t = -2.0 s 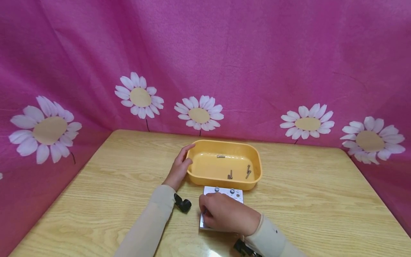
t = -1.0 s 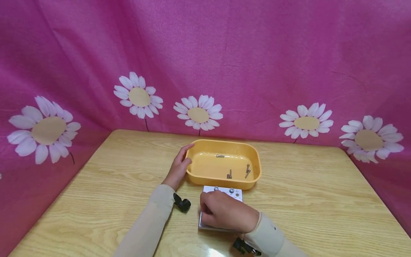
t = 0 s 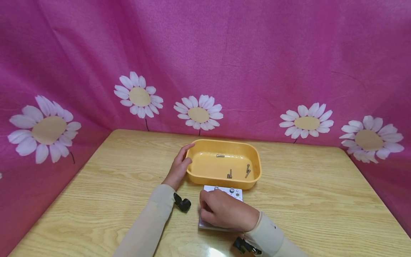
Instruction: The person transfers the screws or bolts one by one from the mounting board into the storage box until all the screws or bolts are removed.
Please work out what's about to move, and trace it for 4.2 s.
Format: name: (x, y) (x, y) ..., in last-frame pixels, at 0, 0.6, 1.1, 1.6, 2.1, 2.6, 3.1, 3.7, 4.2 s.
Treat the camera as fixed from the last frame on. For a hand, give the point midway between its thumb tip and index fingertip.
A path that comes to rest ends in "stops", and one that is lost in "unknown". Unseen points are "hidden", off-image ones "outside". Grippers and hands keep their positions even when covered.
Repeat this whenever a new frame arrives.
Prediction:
right hand: (205, 206) (204, 207) (204, 207) (205, 208) (205, 210) (205, 209) (205, 209) (207, 209) (207, 217)

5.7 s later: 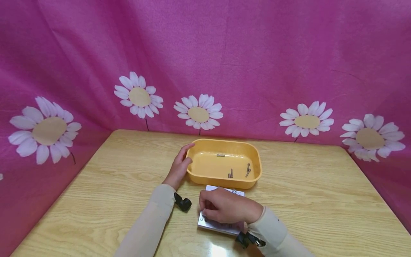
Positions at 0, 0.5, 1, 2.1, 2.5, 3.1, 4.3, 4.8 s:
small silver screw: hidden (204, 212) (208, 203) (219, 183) (226, 173) (233, 171) stops
right hand: (206, 208) (205, 207) (210, 197) (223, 177) (228, 171) (233, 169) stops

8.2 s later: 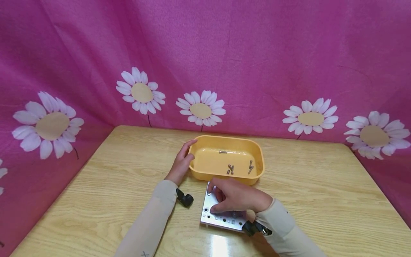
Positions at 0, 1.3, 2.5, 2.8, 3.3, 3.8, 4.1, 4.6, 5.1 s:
small silver screw: (209, 193) (208, 195) hidden hidden (213, 190) (224, 177) (231, 169) (235, 168) (236, 170)
right hand: (213, 199) (211, 193) (212, 194) (214, 188) (218, 183) (230, 171) (236, 166) (241, 163) (241, 163)

